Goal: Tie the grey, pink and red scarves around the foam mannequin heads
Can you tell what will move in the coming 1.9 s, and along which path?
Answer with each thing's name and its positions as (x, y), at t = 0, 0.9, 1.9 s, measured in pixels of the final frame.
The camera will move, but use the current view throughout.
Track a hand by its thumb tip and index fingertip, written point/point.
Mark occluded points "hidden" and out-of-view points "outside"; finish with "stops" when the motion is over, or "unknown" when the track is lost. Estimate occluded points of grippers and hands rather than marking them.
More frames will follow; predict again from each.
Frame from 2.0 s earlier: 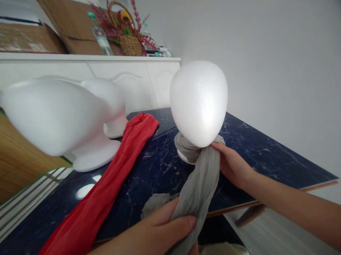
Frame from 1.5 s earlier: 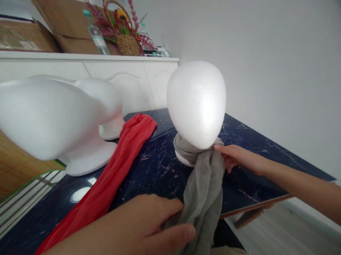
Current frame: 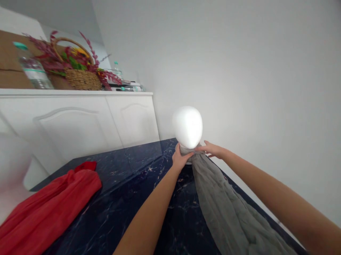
grey scarf: (216, 195) (202, 155) (147, 197)
white foam mannequin head: (188, 128) (189, 129) (142, 154)
left hand: (193, 153)/(180, 143) (191, 157)/(173, 148) unknown
right hand: (194, 152)/(198, 143) (234, 202)/(223, 188) outside

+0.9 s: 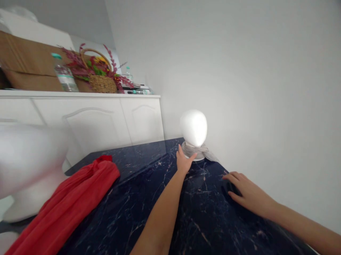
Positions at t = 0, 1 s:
grey scarf: (205, 152) (166, 177)
white foam mannequin head: (194, 130) (164, 146)
right hand: (231, 190)/(222, 179) (86, 248)/(86, 244)

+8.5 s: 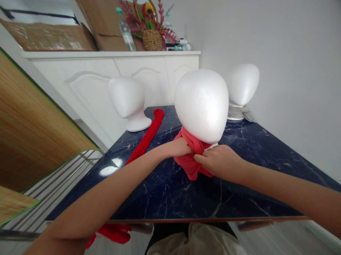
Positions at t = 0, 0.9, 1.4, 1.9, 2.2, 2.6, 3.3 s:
pink scarf: (194, 154) (198, 157) (196, 153) (192, 148) (189, 148) (190, 150) (195, 152)
white foam mannequin head: (202, 107) (202, 107) (202, 107) (202, 107) (202, 107) (202, 107) (192, 106)
right hand: (203, 161)/(201, 161) (219, 170)/(216, 168) (209, 170)/(203, 186) (195, 152)/(190, 155) (198, 144)/(193, 143) (208, 142)/(199, 150) (213, 148)/(214, 134)

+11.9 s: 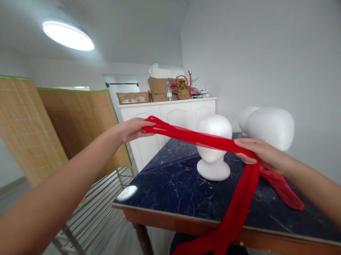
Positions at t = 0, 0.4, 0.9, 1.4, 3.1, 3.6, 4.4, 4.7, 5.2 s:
red scarf: (218, 144) (223, 154) (231, 113) (251, 140) (216, 181) (216, 188) (210, 179) (210, 180) (206, 175)
left hand: (156, 125)/(157, 123) (143, 121)/(143, 127) (164, 97)/(166, 92) (177, 137)/(179, 136) unknown
right hand: (233, 142)/(240, 156) (235, 166)/(228, 158) (279, 127)/(278, 137) (237, 120)/(241, 122) (220, 176)/(217, 171) (217, 178)/(211, 176) (229, 176)/(232, 174) (226, 176)/(231, 175) (232, 174)/(234, 175)

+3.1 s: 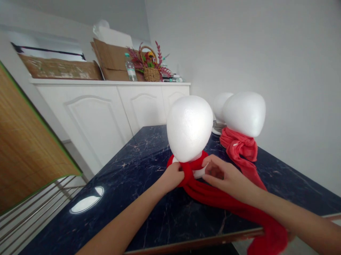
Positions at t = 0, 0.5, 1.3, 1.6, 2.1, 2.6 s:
red scarf: (196, 184) (196, 191) (188, 179) (189, 182) (183, 177) (177, 181)
right hand: (201, 178)/(197, 171) (197, 178)/(190, 177) (209, 172)/(212, 169) (206, 173)/(211, 170) (212, 169)/(214, 170) (214, 169)/(216, 170)

